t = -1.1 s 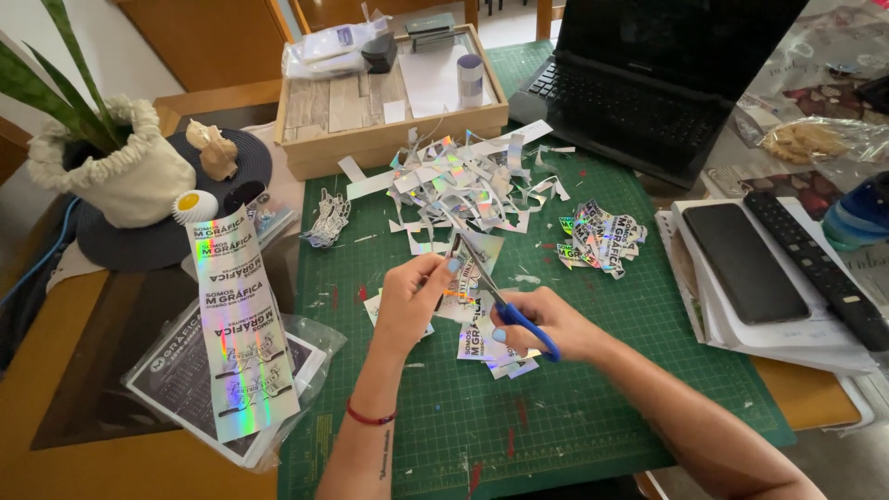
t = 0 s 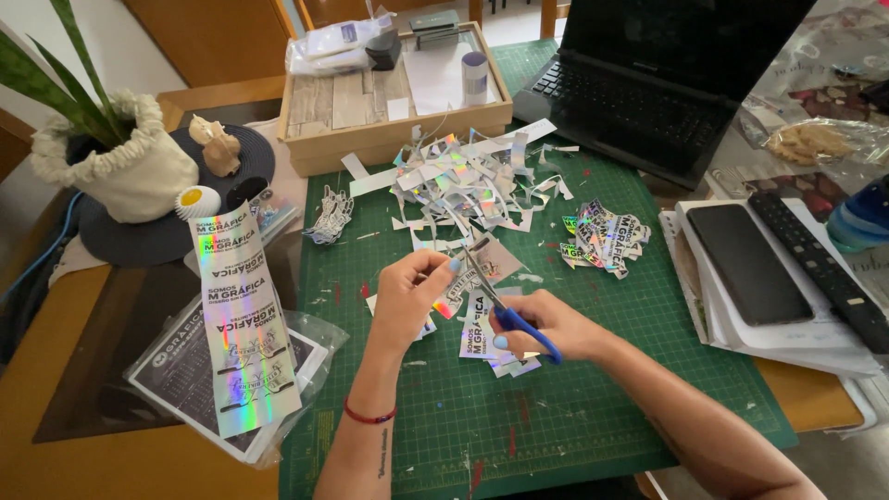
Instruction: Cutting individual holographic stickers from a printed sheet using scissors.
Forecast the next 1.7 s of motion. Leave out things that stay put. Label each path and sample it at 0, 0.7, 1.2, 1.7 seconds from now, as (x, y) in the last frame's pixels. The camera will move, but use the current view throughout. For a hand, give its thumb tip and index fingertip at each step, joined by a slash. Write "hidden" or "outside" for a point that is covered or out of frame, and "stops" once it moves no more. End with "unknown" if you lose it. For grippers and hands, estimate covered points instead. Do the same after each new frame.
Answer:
blue-handled scissors: (501, 306) (535, 310) (537, 313) (534, 318)
small holographic sticker sheet piece: (475, 271) (492, 266) (496, 267) (500, 266)
left hand: (454, 268)/(456, 275) (480, 278)/(484, 291) (481, 283)/(481, 301) (486, 278)/(480, 302)
right hand: (494, 342)/(507, 343) (501, 328)/(506, 333) (504, 328)/(507, 341) (502, 319)/(513, 345)

